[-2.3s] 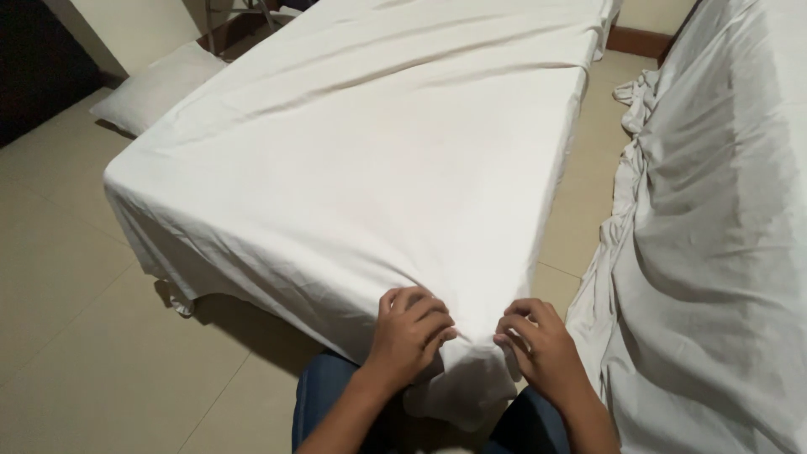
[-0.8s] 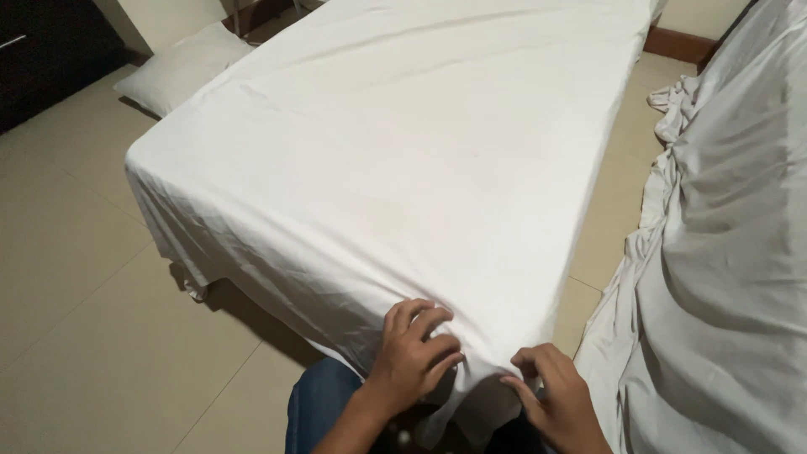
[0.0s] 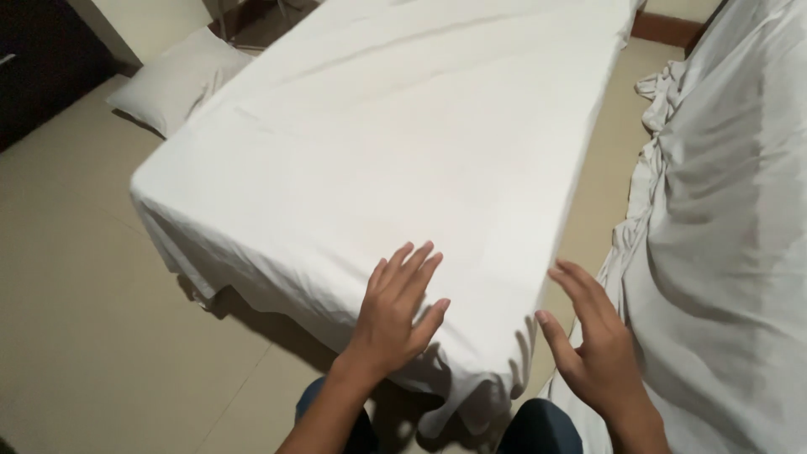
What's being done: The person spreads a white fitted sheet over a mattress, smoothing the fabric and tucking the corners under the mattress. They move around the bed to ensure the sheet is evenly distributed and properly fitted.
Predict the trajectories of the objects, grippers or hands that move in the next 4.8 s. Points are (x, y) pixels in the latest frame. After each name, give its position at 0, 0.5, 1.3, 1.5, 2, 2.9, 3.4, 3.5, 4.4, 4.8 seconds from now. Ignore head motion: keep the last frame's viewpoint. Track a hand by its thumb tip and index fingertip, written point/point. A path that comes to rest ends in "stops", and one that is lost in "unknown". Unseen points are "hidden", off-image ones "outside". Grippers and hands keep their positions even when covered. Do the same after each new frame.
left hand: (445, 302)/(438, 257) (429, 187)/(393, 94) unknown
right hand: (541, 314)/(554, 271) (689, 210)/(717, 93) unknown

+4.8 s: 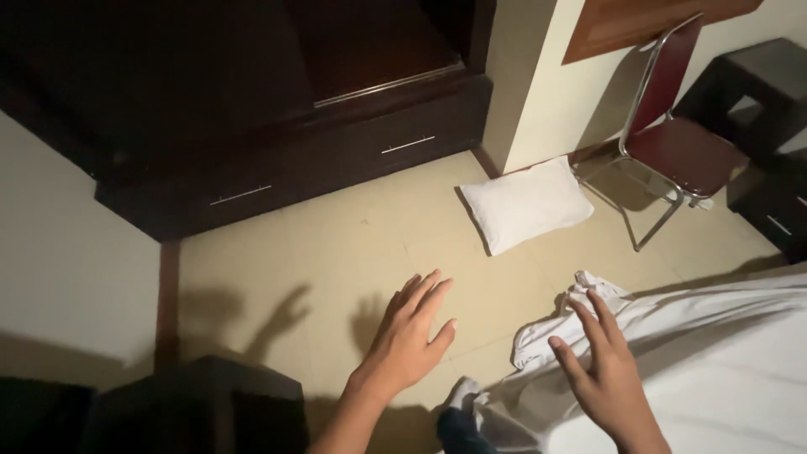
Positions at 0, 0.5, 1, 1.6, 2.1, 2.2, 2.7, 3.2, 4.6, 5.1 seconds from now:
left hand: (452, 324)/(447, 281) (520, 222)/(516, 188) (608, 197)/(612, 169) (668, 182)/(682, 160) (669, 128)/(685, 111) (667, 121)/(684, 104) (700, 105)/(717, 89) (789, 89)/(806, 74) outside outside
right hand: (554, 340)/(572, 301) (606, 241)/(621, 212) (676, 238)/(700, 216) (717, 239)/(754, 227) (712, 173)/(750, 165) (712, 163)/(748, 155) (745, 141)/(780, 136) outside outside outside

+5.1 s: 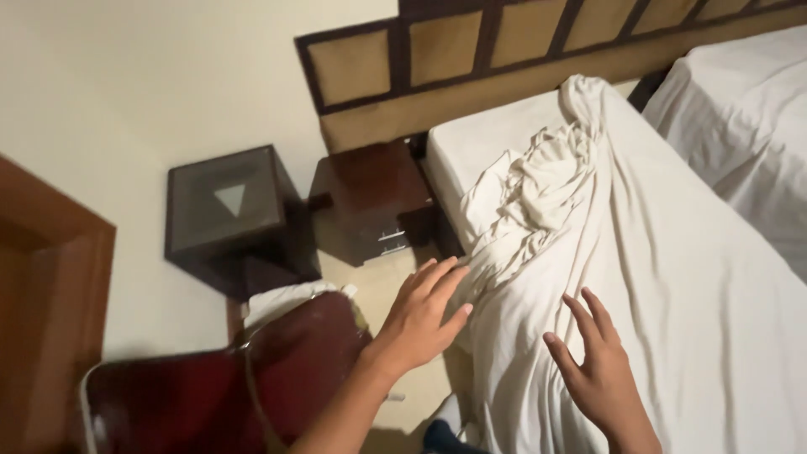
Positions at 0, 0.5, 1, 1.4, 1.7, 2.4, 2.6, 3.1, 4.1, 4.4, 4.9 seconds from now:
left hand: (468, 308)/(463, 268) (520, 237)/(519, 204) (515, 173)/(519, 144) (493, 129)/(500, 100) (503, 114)/(511, 88) (571, 100)/(582, 78) (584, 98)/(598, 77) (576, 72)/(596, 56) (579, 112)/(608, 104) (572, 122)/(603, 115) (558, 135)/(588, 127)
right hand: (547, 334)/(565, 298) (593, 272)/(611, 240) (580, 212)/(603, 187) (547, 168)/(571, 147) (556, 158)/(580, 138) (623, 152)/(652, 139) (631, 156)/(662, 148) (603, 136)/(638, 133) (571, 169)/(609, 176) (559, 179)/(595, 194) (534, 198)/(571, 207)

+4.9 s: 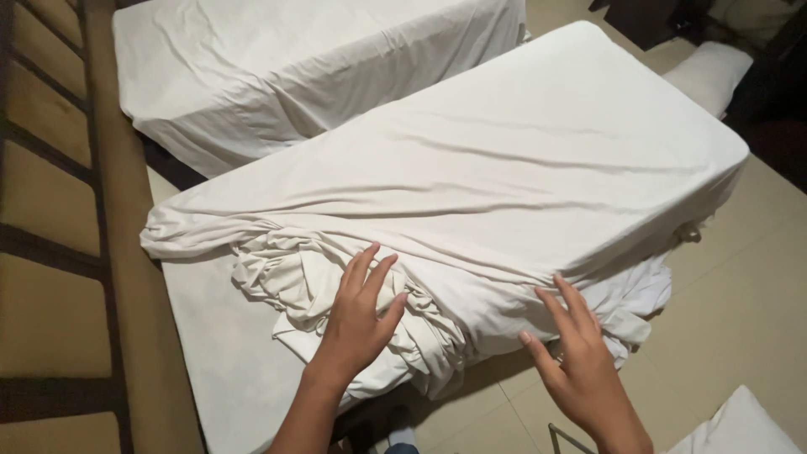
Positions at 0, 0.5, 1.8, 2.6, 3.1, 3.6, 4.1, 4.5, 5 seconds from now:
crumpled cream sheet: (322, 290) (322, 290) (322, 290) (322, 290) (322, 290) (392, 369) (372, 357) (360, 344) (367, 347)
left hand: (404, 298)/(392, 258) (395, 310)/(389, 278) (320, 337)/(313, 312) (328, 331)/(325, 311) (403, 371)/(404, 356) (432, 395)/(431, 378) (376, 360)/(373, 335) (344, 340)/(341, 308) (354, 343)/(357, 318)
right hand: (526, 337)/(541, 291) (480, 337)/(492, 301) (348, 347)/(359, 309) (365, 335)/(362, 316) (449, 367)/(454, 353) (502, 398)/(505, 388) (387, 372)/(407, 334) (371, 351)/(377, 305) (399, 357)/(398, 321)

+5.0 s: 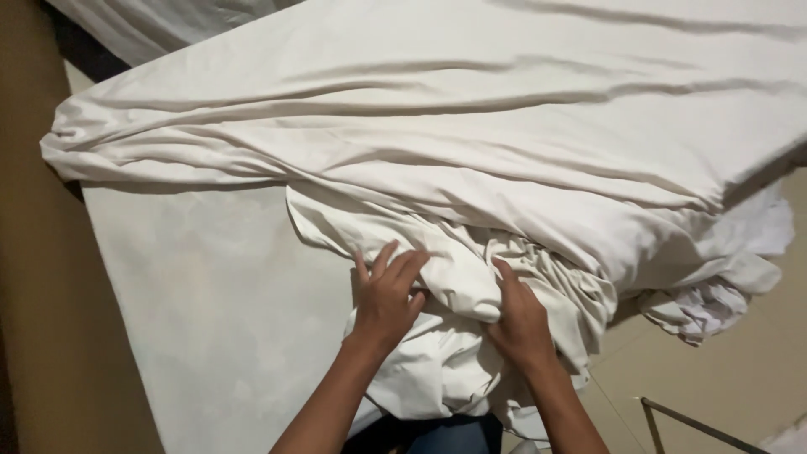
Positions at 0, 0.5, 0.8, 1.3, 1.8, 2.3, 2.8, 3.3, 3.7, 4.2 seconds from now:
crumpled cream sheet: (448, 303) (581, 367) (669, 427) (683, 418) (532, 341) (529, 328) (590, 355) (653, 407) (605, 414) (609, 390)
left hand: (420, 296)/(426, 255) (576, 365)/(595, 344) (661, 428)/(689, 407) (654, 415)/(651, 360) (497, 329)/(488, 299) (485, 313)/(492, 288) (552, 337)/(563, 314) (603, 382)/(618, 359) (582, 382)/(595, 359) (566, 359)/(572, 343)
right hand: (494, 316)/(495, 259) (660, 386)/(707, 342) outside (702, 434)/(732, 385) (511, 338)/(528, 292) (515, 291)/(542, 268) (606, 352)/(626, 328) (710, 438)/(727, 425) (588, 404)/(603, 379) (543, 347)/(562, 341)

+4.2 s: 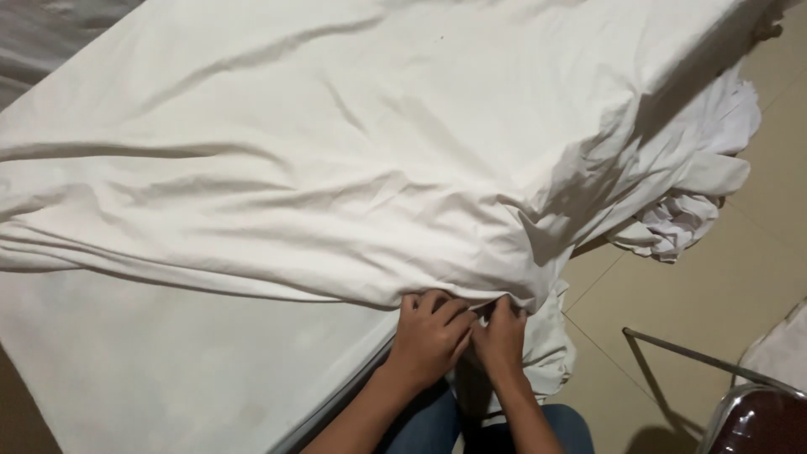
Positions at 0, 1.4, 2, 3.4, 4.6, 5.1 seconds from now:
crumpled cream sheet: (530, 353) outside outside stops
left hand: (471, 334)/(473, 316) outside unknown
right hand: (472, 317)/(490, 306) outside unknown

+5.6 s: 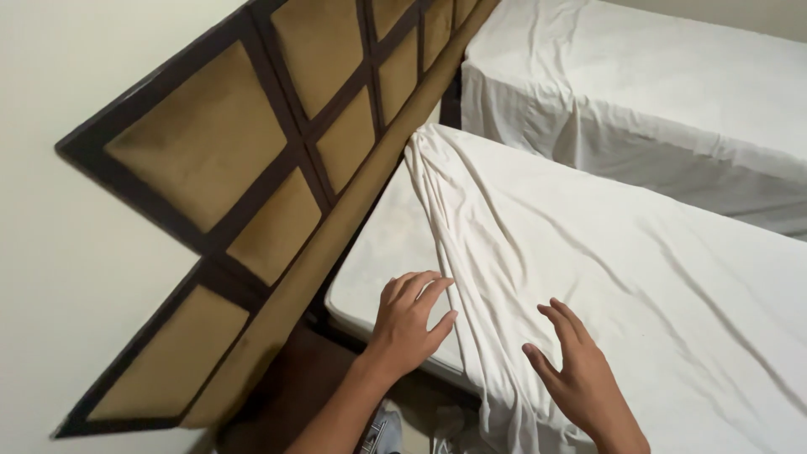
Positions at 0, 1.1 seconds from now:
left hand: (453, 315)/(449, 282) (429, 278)/(430, 251)
right hand: (525, 346)/(539, 305) (494, 300)/(516, 275)

